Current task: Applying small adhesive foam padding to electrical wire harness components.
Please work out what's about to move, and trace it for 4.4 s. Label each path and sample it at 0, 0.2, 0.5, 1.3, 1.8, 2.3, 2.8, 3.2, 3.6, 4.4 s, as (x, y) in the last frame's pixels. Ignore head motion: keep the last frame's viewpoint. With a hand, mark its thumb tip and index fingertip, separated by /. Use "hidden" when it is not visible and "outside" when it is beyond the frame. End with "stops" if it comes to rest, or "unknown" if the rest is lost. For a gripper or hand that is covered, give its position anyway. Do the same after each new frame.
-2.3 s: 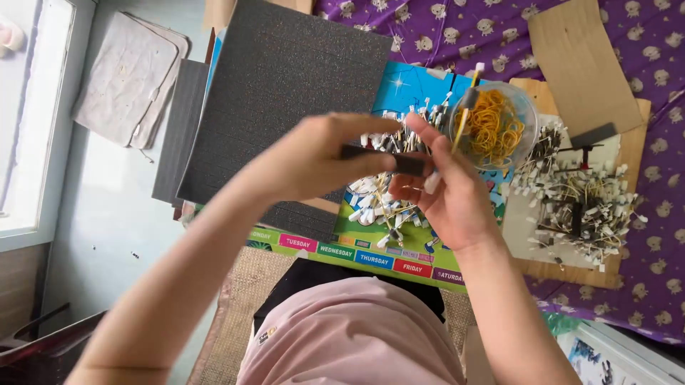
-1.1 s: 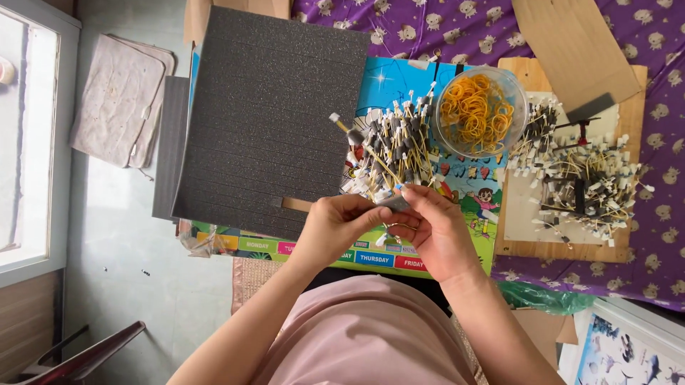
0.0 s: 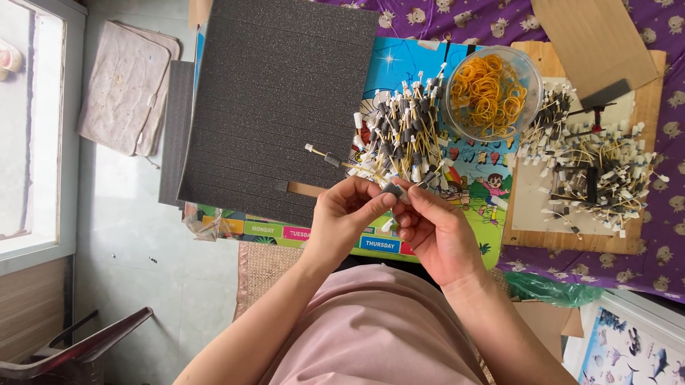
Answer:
yellow wire harness with white connectors: (381, 182) (380, 184) (380, 183) (374, 222) (367, 231) (366, 238) (369, 231) (385, 196) (379, 192) (368, 202)
gray foam strip: (393, 191) (392, 191) (390, 192) (365, 205) (364, 208) (376, 221) (372, 207) (392, 207) (390, 209) (379, 203)
left hand: (386, 199)/(380, 200) (384, 198)/(377, 200) (384, 198)/(377, 201) (362, 193)/(375, 187) (365, 177)/(369, 177) (379, 200)/(372, 205) (368, 182)/(362, 188) (395, 241)/(391, 224) (383, 239)/(383, 217) (374, 234)/(369, 191)
right hand: (418, 191)/(398, 183) (416, 192)/(396, 182) (412, 193)/(394, 184) (413, 202)/(402, 212) (395, 218)/(386, 227) (400, 222)/(388, 226) (401, 208)/(395, 216) (415, 190)/(411, 198) (415, 189)/(412, 196) (406, 201)/(397, 204)

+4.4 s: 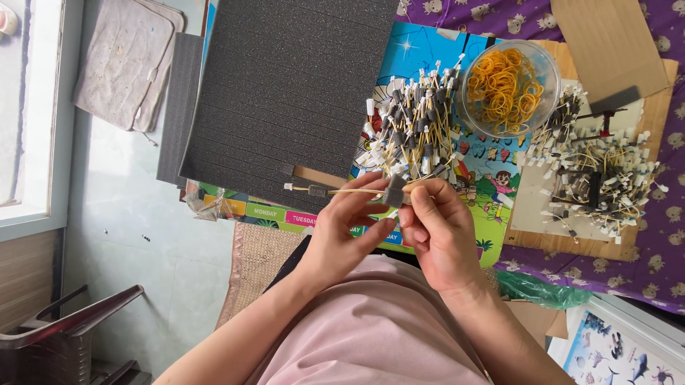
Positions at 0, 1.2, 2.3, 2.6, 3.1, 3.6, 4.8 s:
yellow wire harness with white connectors: (383, 191) (384, 213) (390, 217) (400, 214) (387, 204) (459, 220) hidden
gray foam strip: (395, 192) (396, 207) (397, 215) (401, 215) (385, 225) (445, 245) hidden
left hand: (387, 223)/(385, 180) (377, 203)/(395, 174) (386, 222)/(394, 192) (392, 227)/(403, 196) (391, 217)/(397, 205) (405, 177)/(402, 178) (331, 199)/(336, 182)
right hand: (423, 192)/(412, 195) (426, 194)/(412, 205) (413, 200)/(402, 209) (417, 193)/(402, 207) (417, 193)/(393, 199) (451, 192)/(442, 184) (346, 169)/(340, 171)

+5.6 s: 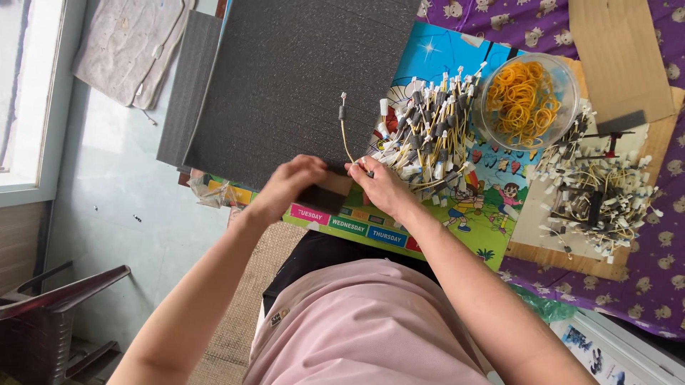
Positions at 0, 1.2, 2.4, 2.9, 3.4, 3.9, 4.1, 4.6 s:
yellow wire harness with white connectors: hidden (434, 194) (448, 216) (444, 220) (448, 223) (444, 234) (449, 225) (461, 220)
gray foam strip: hidden (408, 226) (409, 236) (407, 235) (406, 257) (420, 259) (426, 251) (414, 243)
yellow wire harness with white connectors: (350, 157) (379, 160) (375, 172) (377, 173) (378, 210) (374, 226) (398, 201) (389, 180)
gray foam strip: hidden (364, 212) (382, 200) (382, 198) (393, 211) (375, 201) (398, 201) (407, 190)
left hand: (322, 177)/(325, 177) (368, 204)/(368, 192) (389, 193)/(382, 191) (388, 193)/(380, 192) (373, 219)/(387, 206) (363, 177)/(371, 151) (392, 211)/(392, 191) (394, 223)/(399, 207)
right hand: (351, 166)/(350, 170) (406, 184)/(390, 167) (415, 200)/(413, 185) (408, 202)/(409, 187) (431, 205)/(417, 194) (405, 231)/(401, 226) (409, 214)/(412, 212) (435, 199)/(439, 196)

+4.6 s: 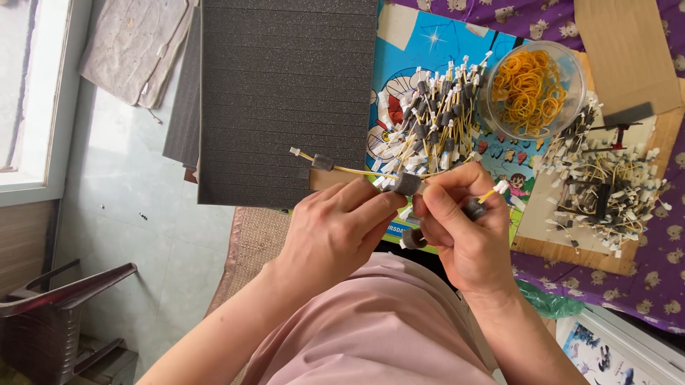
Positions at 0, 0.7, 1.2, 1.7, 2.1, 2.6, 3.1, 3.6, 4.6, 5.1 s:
yellow wire harness with white connectors: (460, 215) (462, 226) (447, 223) (448, 226) (443, 218) (436, 213) (430, 194) (417, 206) (435, 208) (381, 213)
gray foam strip: (413, 238) (409, 244) (406, 248) (405, 249) (414, 254) hidden hidden hidden hidden hidden
yellow wire harness with white connectors: (387, 175) (381, 190) (374, 203) (376, 212) (374, 207) (425, 213) (422, 192) (409, 204) (421, 211) (375, 213)
gray foam strip: (406, 185) (400, 188) (389, 200) (392, 202) (404, 204) hidden hidden hidden hidden hidden
yellow wire harness with white connectors: hidden hidden hidden hidden hidden hidden hidden (388, 150) (422, 176) (359, 193)
left hand: (393, 218)/(397, 203) (400, 218)/(417, 183) (395, 216)/(410, 176) (388, 220)/(381, 155) (389, 215)/(384, 175) (416, 232)/(417, 227) (394, 171)/(388, 174) (382, 183)/(375, 176) (325, 156)/(324, 148) (350, 209)/(351, 196)
right hand: (434, 194)/(438, 191) (416, 215)/(415, 208) (418, 209)/(411, 200) (418, 206)/(411, 198) (428, 190)/(412, 192) (432, 185)/(398, 184) (426, 165)/(414, 153) (409, 159)/(386, 167) (422, 179)/(420, 188) (362, 187)/(352, 178)

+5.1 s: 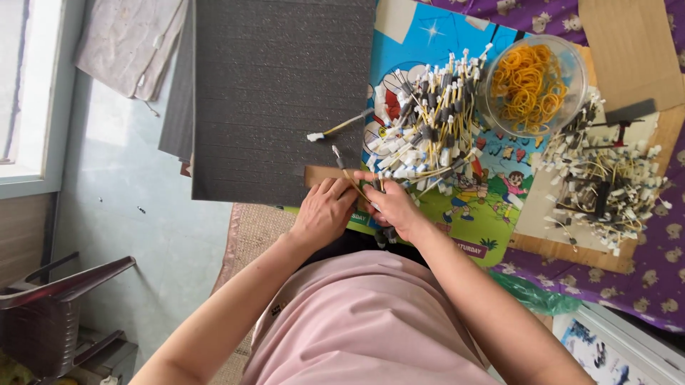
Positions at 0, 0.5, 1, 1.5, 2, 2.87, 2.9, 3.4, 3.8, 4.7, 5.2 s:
yellow wire harness with white connectors: (383, 214) (390, 214) (394, 211) (399, 209) (405, 208) (415, 212) (415, 212) (412, 212) (439, 200) (437, 216) (460, 193)
yellow wire harness with white connectors: (378, 214) (384, 214) (387, 211) (397, 203) (396, 208) (411, 206) (411, 206) (408, 206) (428, 196) (425, 216) (447, 189)
yellow wire harness with white connectors: (362, 194) (362, 189) (363, 185) (374, 177) (372, 177) (372, 156) (372, 156) (371, 159) (378, 160) (374, 214) (393, 161)
gray foam strip: hidden (276, 186) (299, 185) (322, 184) (344, 184) (387, 175) (387, 175) (385, 175) (392, 175) (382, 179) (409, 181)
left hand: (352, 209)/(354, 196) (224, 146)/(251, 172) (258, 167)/(280, 181) (348, 196)/(350, 182) (345, 179)/(346, 178) (381, 182)/(377, 180) (381, 182)/(376, 180) (382, 181)/(374, 177) (375, 187)/(374, 178) (364, 154)/(368, 126) (393, 222)/(399, 214)
right hand: (365, 188)/(355, 179) (370, 192)/(359, 179) (375, 194)/(371, 180) (388, 184)/(383, 175) (395, 193)/(390, 180) (411, 173)/(395, 180) (411, 172)/(395, 179) (407, 175)/(394, 178) (416, 172)/(398, 163) (408, 197)/(406, 202) (438, 159)/(441, 172)

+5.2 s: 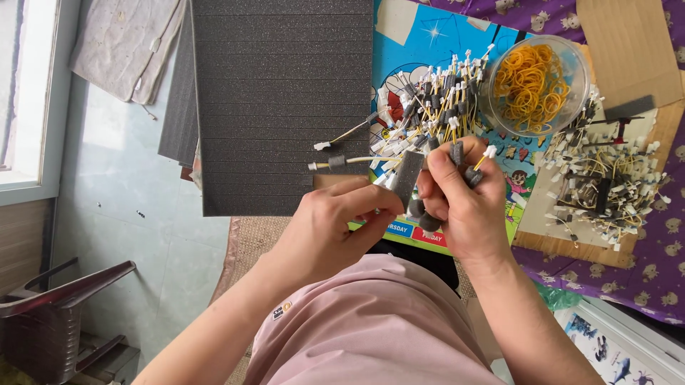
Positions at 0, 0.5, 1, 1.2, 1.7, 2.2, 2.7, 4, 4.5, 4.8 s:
large dark foam sheet: (284, 103) (284, 103) (284, 103) (284, 103) (284, 103) (284, 103) (284, 103) (284, 103) (284, 103) (264, 102)
yellow wire harness with white connectors: (458, 190) (451, 199) (447, 207) (448, 210) (453, 211) (438, 200) (408, 185) (360, 195) (381, 167) (370, 179)
yellow wire harness with white connectors: (445, 186) (440, 190) (434, 205) (436, 206) (440, 209) (430, 198) (403, 183) (357, 195) (377, 167) (365, 179)
yellow wire harness with white connectors: (391, 158) (391, 156) (381, 179) (380, 183) (379, 194) (404, 205) (396, 183) (353, 193) (375, 164) (362, 177)
gray foam strip: (407, 179) (407, 184) (400, 176) (401, 182) (398, 189) (412, 232) hidden hidden hidden hidden
yellow wire harness with white connectors: (349, 132) (349, 132) (349, 132) (349, 132) (349, 132) (349, 132) (362, 123) (324, 157) (352, 112) (327, 146)
gray foam strip: hidden hidden hidden hidden hidden hidden hidden (345, 233) (264, 197) (276, 209)
left hand: (392, 222)/(397, 213) (384, 231)/(396, 219) (390, 204)/(390, 178) (392, 208)/(402, 161) (398, 209)/(405, 172) (407, 248)/(402, 242) (357, 128)/(352, 123) (327, 242)/(306, 243) (258, 213)/(264, 222) (254, 208)/(250, 219)
right hand: (436, 156)/(439, 169) (431, 161)/(438, 169) (431, 177)/(429, 186) (426, 186)/(426, 186) (429, 177)/(423, 186) (431, 169)/(395, 172) (392, 154)/(383, 150) (332, 181)/(331, 189) (358, 142)/(362, 151) (339, 172)/(342, 180)

